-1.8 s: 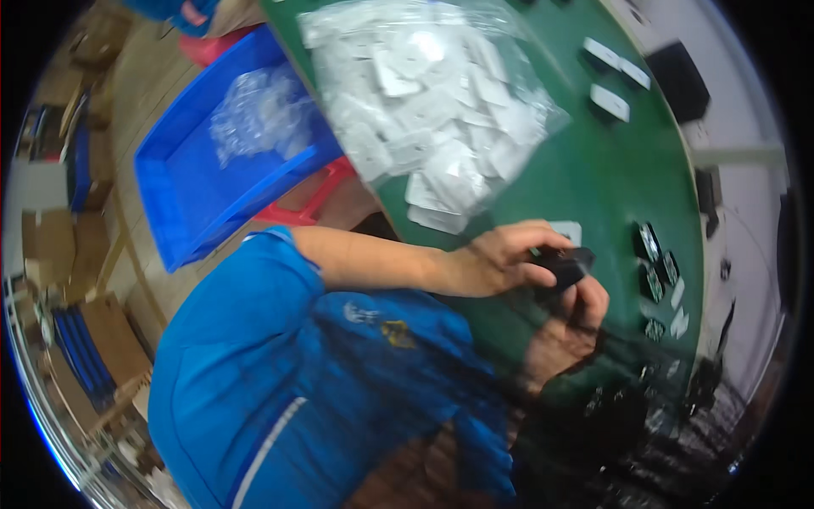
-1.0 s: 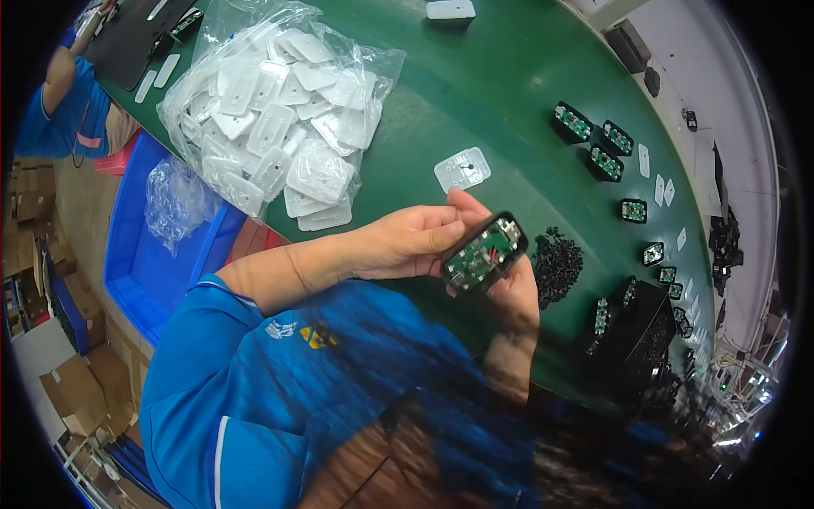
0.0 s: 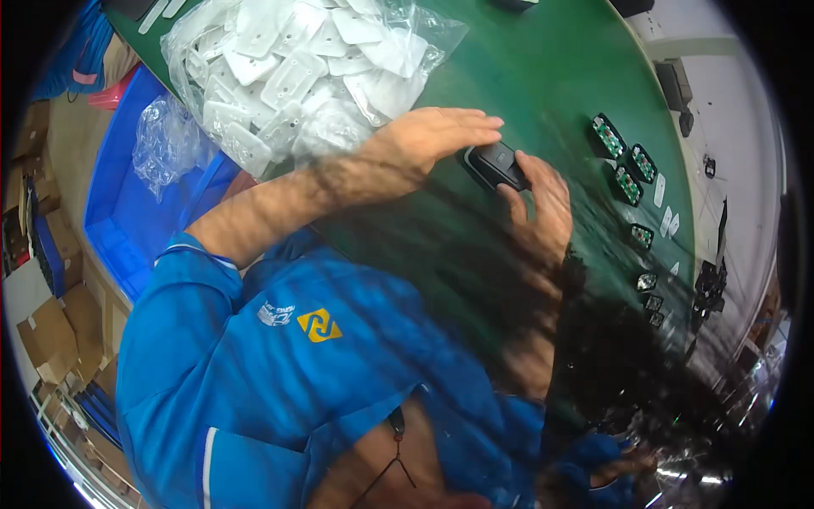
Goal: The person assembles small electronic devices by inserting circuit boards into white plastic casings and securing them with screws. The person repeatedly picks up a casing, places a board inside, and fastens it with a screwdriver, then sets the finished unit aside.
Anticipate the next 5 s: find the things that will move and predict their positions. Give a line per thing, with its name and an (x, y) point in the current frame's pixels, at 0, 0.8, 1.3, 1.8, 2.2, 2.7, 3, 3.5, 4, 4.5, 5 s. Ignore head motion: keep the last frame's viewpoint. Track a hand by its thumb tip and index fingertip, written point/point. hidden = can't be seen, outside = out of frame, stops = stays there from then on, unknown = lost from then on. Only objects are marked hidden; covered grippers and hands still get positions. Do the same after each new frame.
black housing with circuit board: (496, 165) (523, 164) (522, 49) (544, 56) stops
white plastic cover: (472, 160) (506, 73) (519, 37) (543, 40) stops
white plastic cover: hidden hidden hidden hidden hidden hidden hidden (475, 227) (517, 265) (508, 268) (519, 243)
small black plug: hidden hidden hidden hidden hidden hidden hidden (570, 246) (548, 253) (547, 260) (551, 260)
left hand: (453, 151)/(496, 134) (484, 164)/(508, 137) (516, 21)/(497, 30) outside (358, 53)/(369, 37) (368, 42)/(359, 18) (363, 25)/outside (504, 206)/(512, 194) (537, 257)/(551, 243) (537, 266)/(534, 252) (527, 225)/(548, 205)
right hand: (510, 186)/(521, 155) (524, 166)/(528, 143) (593, 268)/(600, 263) (572, 255)/(577, 254) (573, 249)/(578, 248) (565, 243)/(571, 243) (563, 237)/(568, 237) (569, 253)/(570, 243) (552, 260)/(553, 254) (549, 267)/(550, 257) (555, 266)/(556, 265)

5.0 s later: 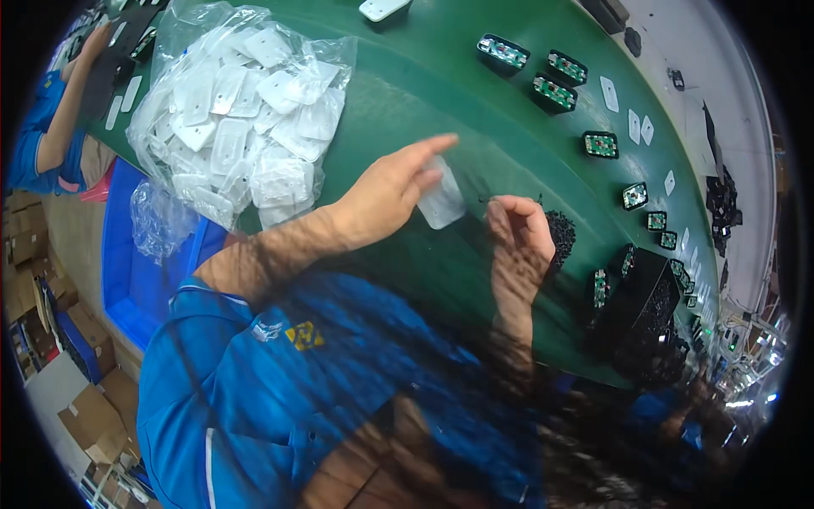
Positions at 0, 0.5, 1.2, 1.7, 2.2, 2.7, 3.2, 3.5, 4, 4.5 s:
black housing with circuit board: (502, 52) (502, 52) (502, 52) (502, 52) (502, 52) (490, 46) (519, 168) (518, 177) (457, 177) (469, 171)
white plastic cover: (439, 193) (458, 188) (474, 194) (466, 198) (469, 196) (439, 171) (449, 164) (458, 176) hidden hidden
small black plug: (485, 200) (462, 196) (463, 201) (460, 202) (460, 192) (440, 158) (449, 166) (455, 171) hidden hidden
left hand: (437, 172)/(454, 145) (438, 189)/(446, 185) (449, 209)/(458, 198) (451, 204)/(453, 202) (442, 185)/(452, 178) (429, 142)/(434, 133) (444, 198)/(446, 148) (422, 180)/(464, 152) (396, 187)/(445, 162) (433, 197)/(454, 155)
right hand: (492, 204)/(494, 203) (465, 205)/(474, 204) (465, 206)/(476, 216) (463, 213)/(480, 198) (467, 197)/(481, 196) (490, 61)/(502, 36) (527, 175)/(540, 163) (527, 197)/(538, 169) (468, 193)/(471, 158) (476, 185)/(477, 153)

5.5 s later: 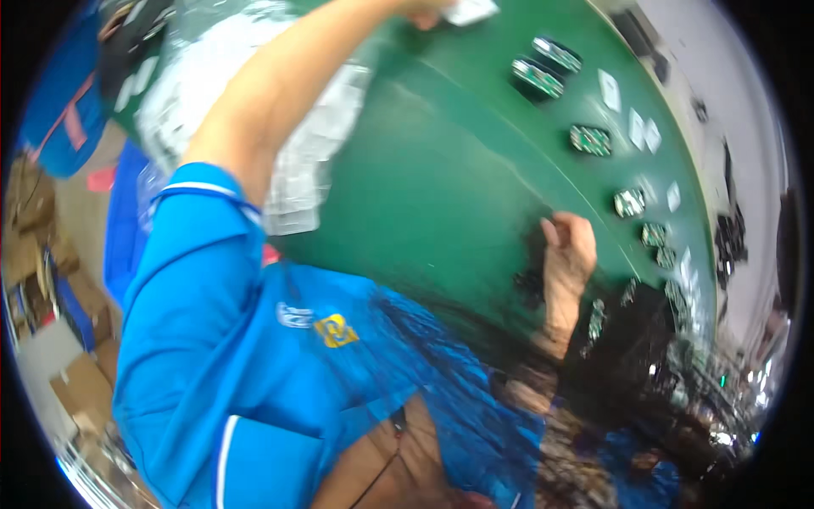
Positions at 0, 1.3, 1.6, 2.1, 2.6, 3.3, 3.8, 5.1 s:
white plastic cover: hidden hidden (407, 214) (453, 248) (469, 215) (492, 219) (501, 230) (492, 247)
small black plug: hidden hidden (525, 230) (487, 226) (480, 221) (477, 225) (488, 238) hidden
left hand: (445, 11)/(429, 3) (264, 59)/(272, 34) (420, 197)/(434, 183) (477, 234)/(475, 226) (457, 225)/(471, 201) (464, 229)/(471, 215) (474, 247)/(481, 235) (479, 253)/(471, 244)
right hand: (548, 222)/(558, 221) (578, 252)/(581, 250) (538, 230)/(557, 223) (491, 229)/(498, 225) (488, 233)/(494, 226) (482, 236)/(490, 242) (489, 244)/(499, 252) (489, 255)/(497, 239)

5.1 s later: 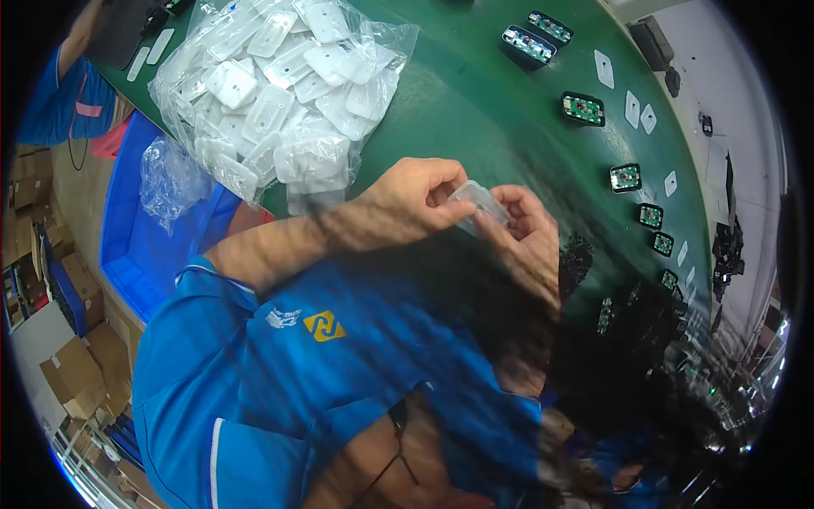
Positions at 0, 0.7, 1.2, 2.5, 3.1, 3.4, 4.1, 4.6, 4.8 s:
black housing with circuit board: (528, 45) (528, 45) (528, 45) (538, 188) (494, 148) (494, 155) (523, 97) (490, 28) (494, 29)
white plastic cover: (480, 207) (484, 210) (478, 176) (496, 155) hidden hidden (526, 87) (487, 15) (492, 11)
small black plug: hidden hidden (475, 168) (498, 152) hidden hidden hidden hidden hidden
left hand: (466, 211)/(458, 204) (475, 210)/(466, 207) (466, 151)/(465, 153) (464, 151)/(492, 136) (444, 151)/(487, 138) (448, 164)/(487, 142) (508, 76)/(500, 65) (463, 6)/(451, 17) outside
right hand: (477, 215)/(485, 200) (486, 214)/(488, 196) (498, 173)/(507, 159) (543, 206)/(560, 176) (505, 167)/(509, 136) (502, 174)/(506, 144) (558, 103)/(560, 89) (622, 253)/(628, 248) (578, 250)/(589, 243)

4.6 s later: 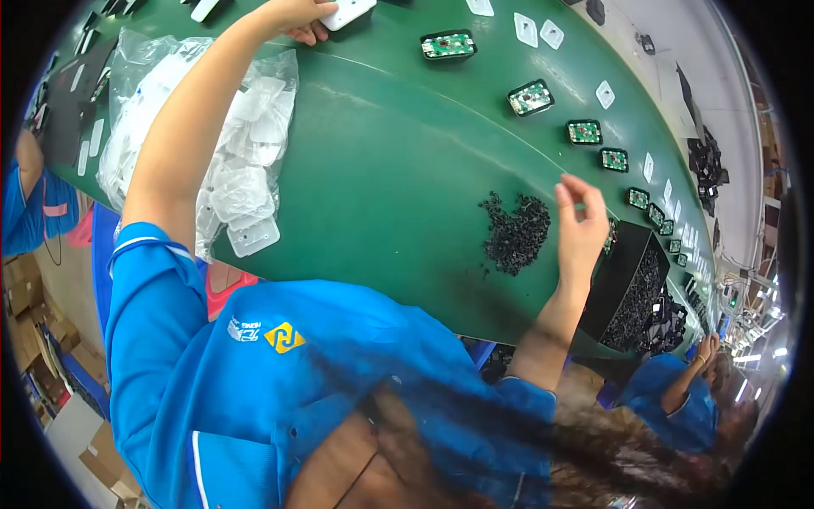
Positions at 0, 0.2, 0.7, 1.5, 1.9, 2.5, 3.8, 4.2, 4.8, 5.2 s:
black housing with circuit board: (354, 22) (322, 24) stops
white plastic cover: (348, 10) (316, 9) stops
white plastic cover: hidden hidden hidden hidden (377, 250) (398, 244) (404, 163) (422, 192) (440, 237) (447, 222)
white plastic cover: hidden hidden hidden hidden hidden hidden (389, 175) (388, 187) (361, 203) (361, 203)
small black plug: hidden hidden hidden (486, 178) (405, 205) (413, 203) (431, 175) (454, 149) (463, 209) (501, 174)
left hand: (333, 9)/(328, 23) outside (161, 144)/(154, 139) (138, 143)/(136, 127) (377, 215)/(392, 183) (381, 212)/(405, 197) (379, 182)/(375, 180) (387, 179)/(382, 189) (427, 236)/(441, 253) (431, 246)/(438, 243)
right hand: (560, 188)/(566, 181) (510, 199)/(520, 189) (520, 185)/(524, 184) (496, 182)/(498, 162) (417, 204)/(430, 159) (417, 210)/(424, 206) (433, 186)/(443, 182) (453, 162)/(463, 162) (456, 213)/(463, 219) (504, 195)/(508, 185)

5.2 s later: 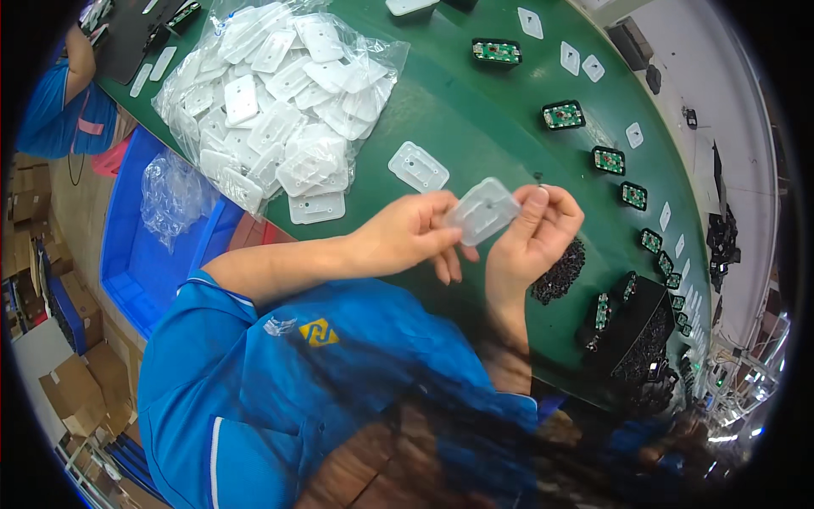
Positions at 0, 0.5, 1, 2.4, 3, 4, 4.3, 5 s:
black housing with circuit board: (562, 115) (562, 115) (562, 115) (562, 115) (562, 115) (536, 180) (498, 133) (467, 113)
white plastic cover: (482, 211) (458, 209) (476, 189) (475, 202) (465, 110) (487, 134) (473, 125) hidden
small black plug: (538, 177) (497, 178) (466, 193) hidden (464, 102) (488, 130) hidden hidden
left hand: (463, 230)/(469, 231) (451, 216)/(452, 213) (450, 192)/(456, 196) (463, 206)/(459, 203) (456, 86)/(465, 83) (459, 128)/(490, 113) (443, 120)/(488, 103) (442, 136)/(478, 119)
right hand: (538, 194)/(543, 189) (499, 192)/(507, 189) (471, 207)/(481, 205) (475, 207)/(490, 205) (519, 77)/(537, 59) (533, 208)/(548, 177) (506, 164)/(523, 132) (486, 153)/(493, 121)

